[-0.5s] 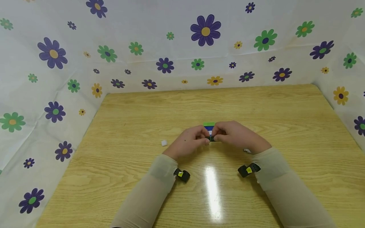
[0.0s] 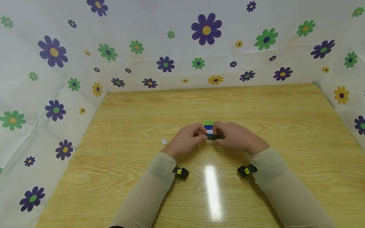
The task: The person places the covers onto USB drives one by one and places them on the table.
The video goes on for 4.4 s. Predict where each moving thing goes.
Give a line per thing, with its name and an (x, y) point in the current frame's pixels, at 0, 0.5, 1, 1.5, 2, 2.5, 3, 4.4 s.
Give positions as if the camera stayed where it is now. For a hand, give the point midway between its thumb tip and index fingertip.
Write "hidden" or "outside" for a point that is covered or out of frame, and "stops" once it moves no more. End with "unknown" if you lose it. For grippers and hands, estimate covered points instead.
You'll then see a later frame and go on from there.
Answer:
white USB drive: (251, 150) (251, 150) (251, 150) (251, 150) (251, 150) (252, 149) (250, 149) (215, 133)
white USB cap: (164, 141) (164, 141) (164, 141) (170, 139) (193, 133) (199, 132) (201, 131) (206, 133)
left hand: (200, 135) (190, 128) (165, 133) (165, 139) (189, 133) (195, 130) (194, 130) (202, 130)
right hand: (207, 138) (210, 139) (210, 137) (213, 134) (220, 133) (241, 145) (242, 148) (209, 131)

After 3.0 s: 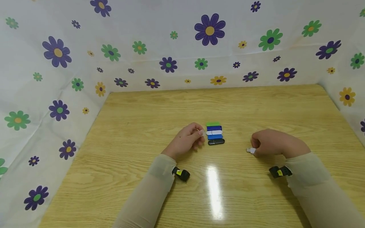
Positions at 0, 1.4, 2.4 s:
white USB drive: (253, 151) (218, 134) (220, 142)
white USB cap: (203, 132) (209, 134) (213, 142)
left hand: (196, 131) (205, 131) (204, 134)
right hand: (245, 149) (212, 133) (212, 142)

